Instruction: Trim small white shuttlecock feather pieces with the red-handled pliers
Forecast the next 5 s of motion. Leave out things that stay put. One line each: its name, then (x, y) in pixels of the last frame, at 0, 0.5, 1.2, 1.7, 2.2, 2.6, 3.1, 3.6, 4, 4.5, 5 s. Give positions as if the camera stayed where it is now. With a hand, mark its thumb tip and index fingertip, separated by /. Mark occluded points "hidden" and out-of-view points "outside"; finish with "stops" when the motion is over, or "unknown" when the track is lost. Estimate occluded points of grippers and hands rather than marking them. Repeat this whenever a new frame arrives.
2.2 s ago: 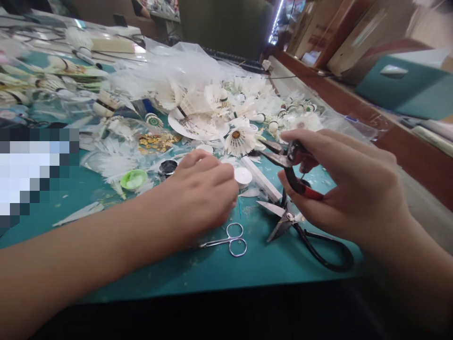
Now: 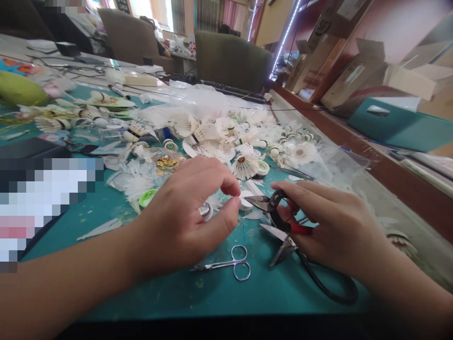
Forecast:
red-handled pliers: (278, 210) (273, 216) (271, 221) (274, 224) (280, 224) (299, 219) (293, 221) (296, 219) (290, 221) (285, 219) (284, 216)
tiny metal ring: (243, 197) (238, 207) (236, 215) (237, 221) hidden hidden hidden hidden hidden (249, 213) (249, 210)
left hand: (231, 195)/(235, 201) (228, 203)/(234, 215) (228, 213)/(224, 225) (230, 219)/(223, 233) (223, 191)/(192, 219) (244, 245)/(257, 257) (241, 262)/(237, 278) (253, 243)/(249, 259) (256, 190)/(239, 219) (264, 196)/(246, 226) (262, 194)/(237, 224)
right hand: (285, 206)/(269, 191) (283, 212)/(267, 195) (285, 216)/(265, 196) (287, 216)/(271, 195) (290, 212)/(274, 190) (299, 201)/(287, 183) (293, 203)/(280, 184) (293, 203)/(281, 183) (291, 209)/(276, 188) (290, 206)/(273, 187) (291, 203)/(276, 187)

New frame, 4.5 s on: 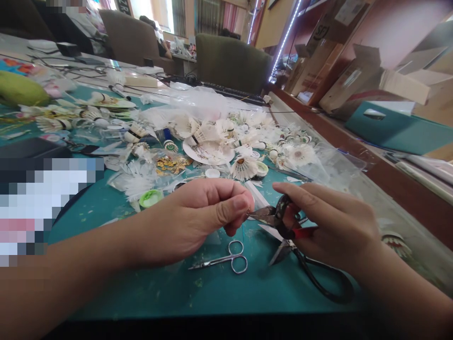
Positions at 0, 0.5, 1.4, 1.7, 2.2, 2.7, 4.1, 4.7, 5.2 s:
red-handled pliers: (282, 219) (282, 217) (280, 215) (280, 215) (281, 216) (281, 215) (281, 225) stops
left hand: (262, 196)/(245, 226) (260, 194)/(236, 224) (252, 193)/(242, 221) (248, 195)/(247, 213) (254, 194)/(241, 222) (254, 196)/(244, 220) (256, 201)/(239, 225) (259, 209)/(239, 229) (256, 204)/(241, 226)
right hand: (287, 207)/(271, 188) (289, 204)/(274, 188) (288, 206)/(273, 191) (287, 205)/(272, 189) (288, 206)/(271, 191) (288, 206)/(271, 190) (284, 218)/(262, 203) (274, 229)/(260, 214) (271, 232)/(257, 222)

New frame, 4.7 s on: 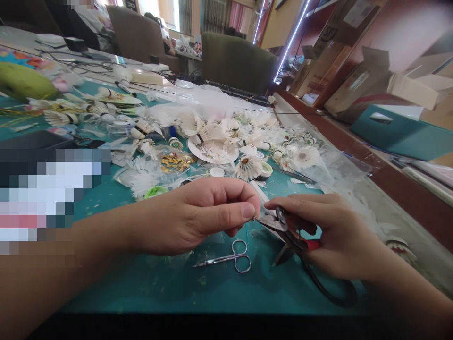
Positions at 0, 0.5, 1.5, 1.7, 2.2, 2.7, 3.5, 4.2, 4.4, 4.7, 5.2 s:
red-handled pliers: (287, 230) (287, 227) (286, 228) (285, 228) (283, 227) (285, 226) (287, 221) (289, 219) stops
tiny metal ring: (255, 218) (255, 215) (256, 216) (255, 217) (253, 217) (254, 215) (258, 211) (259, 208) stops
left hand: (269, 208)/(247, 228) (265, 203)/(249, 225) (268, 205)/(245, 228) (269, 204)/(245, 227) (269, 205)/(243, 226) (271, 205)/(245, 227) (259, 198)/(255, 222) (258, 192)/(261, 218) (255, 191)/(257, 219) (257, 190)/(251, 220) (258, 202)/(260, 219)
right hand: (280, 230)/(266, 214) (276, 233)/(263, 222) (277, 235)/(264, 224) (278, 235)/(263, 225) (279, 228)/(264, 222) (280, 232)/(264, 218) (278, 226)/(264, 211) stops

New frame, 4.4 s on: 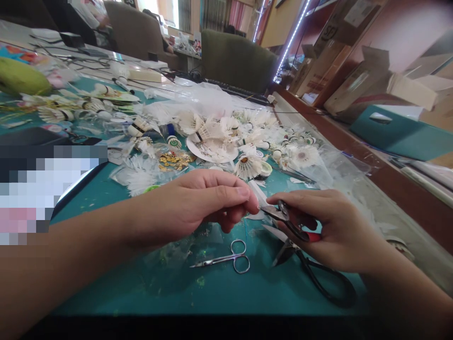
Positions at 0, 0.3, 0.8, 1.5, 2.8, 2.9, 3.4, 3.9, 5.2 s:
left hand: (254, 190)/(257, 219) (257, 189)/(251, 220) (258, 201)/(260, 219) (262, 209)/(253, 223) (254, 205)/(252, 214) (254, 202)/(250, 214) (262, 206)/(259, 216) (263, 196)/(260, 215) (262, 217)/(253, 231)
right hand: (280, 226)/(266, 212) (280, 225)/(265, 210) (280, 223)/(266, 208) (279, 225)/(268, 214) (281, 226)/(270, 220) (282, 225)/(271, 219) (283, 215)/(268, 197) (289, 209)/(272, 194) (292, 210)/(271, 198)

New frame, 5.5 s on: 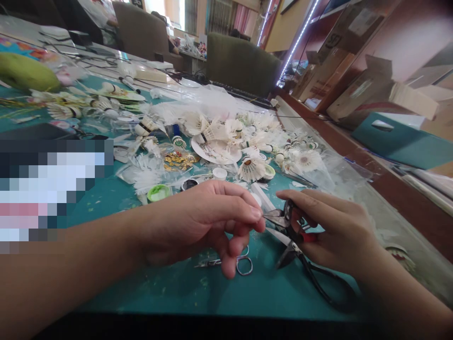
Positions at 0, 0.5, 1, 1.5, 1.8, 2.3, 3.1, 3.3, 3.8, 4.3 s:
red-handled pliers: (291, 223) (293, 221) (283, 201) (263, 194) (267, 203) (275, 200) (302, 188) (289, 190) (229, 233) (229, 233)
left hand: (268, 219)/(263, 232) (268, 218)/(264, 228) (277, 261)/(269, 273) (279, 278)/(269, 283) (275, 231)/(264, 244) (254, 191)/(257, 206) (254, 194)/(260, 205) (256, 202)/(263, 216) (278, 249)/(254, 278) outside
right hand: (296, 214)/(277, 198) (296, 213)/(277, 199) (286, 208)/(277, 185) (276, 210)/(278, 176) (272, 217)/(269, 182) (267, 220)/(264, 184) (285, 204)/(282, 170) (284, 206)/(279, 177) (286, 182)/(281, 170) (178, 152)/(172, 163)

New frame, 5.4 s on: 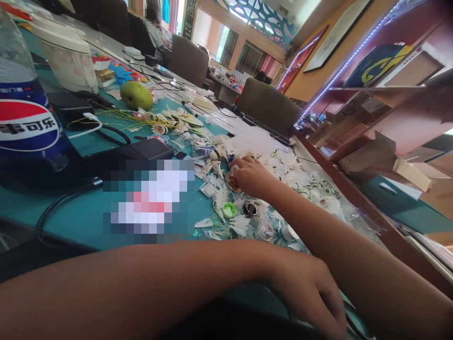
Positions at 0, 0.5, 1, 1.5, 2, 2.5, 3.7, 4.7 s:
small gold charm: hidden hidden (340, 231) (340, 249) (335, 249) (339, 250) (335, 250) hidden
left hand: outside (338, 327)/(340, 323) (343, 244)/(337, 250) (343, 251)/(346, 262) (337, 251)/(340, 263) (336, 250)/(339, 264) (340, 255)/(329, 270) (350, 270)/(346, 269)
right hand: (231, 183)/(229, 174) (273, 191)/(266, 192) (343, 239)/(345, 235) (340, 248)/(346, 250) (342, 263)/(338, 254) (355, 272)/(341, 260) (340, 255)/(336, 252) (344, 263)/(343, 268)

